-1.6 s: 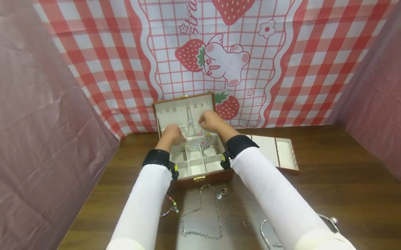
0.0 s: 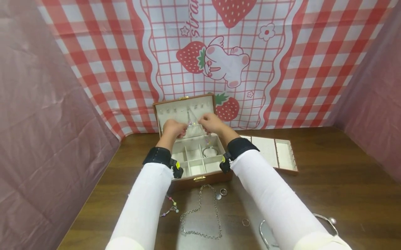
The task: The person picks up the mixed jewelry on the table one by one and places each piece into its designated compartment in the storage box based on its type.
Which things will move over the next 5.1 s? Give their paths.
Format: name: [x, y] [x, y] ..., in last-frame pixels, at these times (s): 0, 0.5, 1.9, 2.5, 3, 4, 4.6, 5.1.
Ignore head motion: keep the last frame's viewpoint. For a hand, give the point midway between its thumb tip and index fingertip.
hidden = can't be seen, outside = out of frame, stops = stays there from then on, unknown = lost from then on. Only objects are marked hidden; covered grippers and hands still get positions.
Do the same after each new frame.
pastel translucent bead necklace: [197, 128] [194, 126] [200, 121] [196, 118] [193, 115] [192, 117] stops
left hand: [191, 128] [190, 124] [204, 121] [198, 122] [192, 114] [189, 110] [187, 133] [180, 148]
right hand: [203, 123] [192, 116] [205, 108] [202, 107] [201, 109] [200, 113] [212, 126] [222, 143]

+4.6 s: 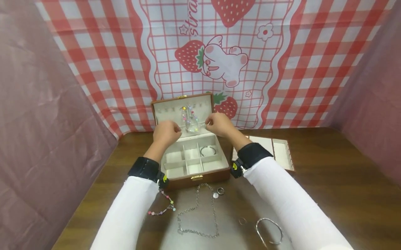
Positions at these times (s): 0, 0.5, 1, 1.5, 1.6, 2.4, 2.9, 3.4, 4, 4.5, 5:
thick dark silver ring: [221, 191] [221, 191] [221, 191] [221, 191] [221, 191] [221, 189] [224, 187] [240, 176] [267, 167] [282, 161] [273, 153]
left hand: [185, 132] [178, 147] [174, 162] [174, 174] [173, 176] [187, 186] [192, 185] [208, 181] [231, 176] [250, 170] [248, 167]
right hand: [210, 125] [220, 143] [232, 160] [229, 176] [226, 180] [227, 190] [228, 189] [244, 177] [269, 169] [284, 159] [276, 152]

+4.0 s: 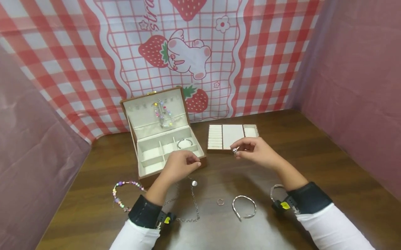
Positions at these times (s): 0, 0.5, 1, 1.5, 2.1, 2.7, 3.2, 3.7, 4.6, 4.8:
thick dark silver ring: [236, 151] [249, 143] [241, 138] [229, 137] [216, 143] [215, 144] [224, 145] [234, 147] hidden hidden
brown jewelry tray with cream lining: [233, 137] [233, 137] [233, 137] [233, 137] [233, 137] [234, 138] [237, 138] [250, 139] stops
left hand: [203, 163] [221, 156] [221, 154] [224, 156] [224, 163] [222, 155] [223, 150] [226, 146] [228, 152] [227, 151]
right hand: [237, 152] [250, 142] [243, 137] [232, 136] [218, 141] [219, 144] [228, 146] [237, 146] stops

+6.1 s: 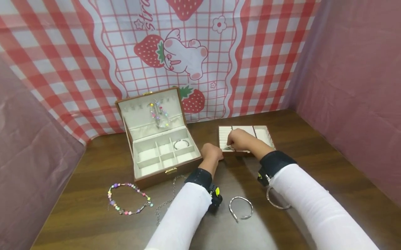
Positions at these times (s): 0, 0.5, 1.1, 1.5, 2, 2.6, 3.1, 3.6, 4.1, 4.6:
silver bangle with round bead: [279, 197] [279, 197] [279, 197] [279, 197] [279, 197] [280, 197] [274, 195] [262, 183] [248, 174] [235, 169]
left hand: [223, 154] [227, 149] [222, 156] [211, 175] [210, 190] [211, 192] [209, 192] [208, 191] [209, 189] [214, 179]
right hand: [234, 145] [243, 146] [253, 156] [254, 168] [262, 175] [278, 187] [277, 185] [264, 174] [251, 165] [238, 159]

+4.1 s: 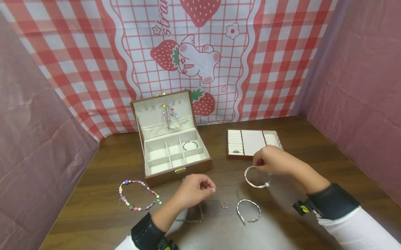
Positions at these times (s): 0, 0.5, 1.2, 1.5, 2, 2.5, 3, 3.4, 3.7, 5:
silver bangle with round bead: [258, 176] [244, 171] [226, 167] [223, 164] [217, 161] [206, 159] [201, 152] [200, 148] [197, 149] [165, 147]
left hand: [218, 190] [223, 180] [221, 169] [217, 167] [211, 163] [201, 162] [185, 161] [154, 162] [146, 164] [150, 167]
right hand: [260, 168] [247, 162] [231, 157] [227, 154] [222, 150] [216, 153] [212, 146] [211, 143] [208, 143] [177, 142]

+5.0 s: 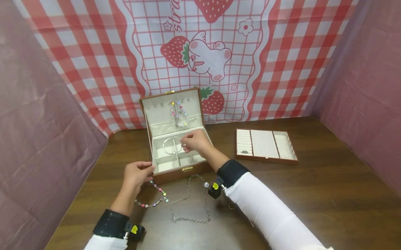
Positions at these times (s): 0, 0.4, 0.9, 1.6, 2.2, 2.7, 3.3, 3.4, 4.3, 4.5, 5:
silver bangle with round bead: [173, 146] [165, 143] [164, 146] [164, 152] stops
right hand: [185, 141] [176, 139] [177, 140] [177, 146] [178, 140] [191, 138] [211, 145] [215, 146] [246, 170] [252, 177] [262, 197]

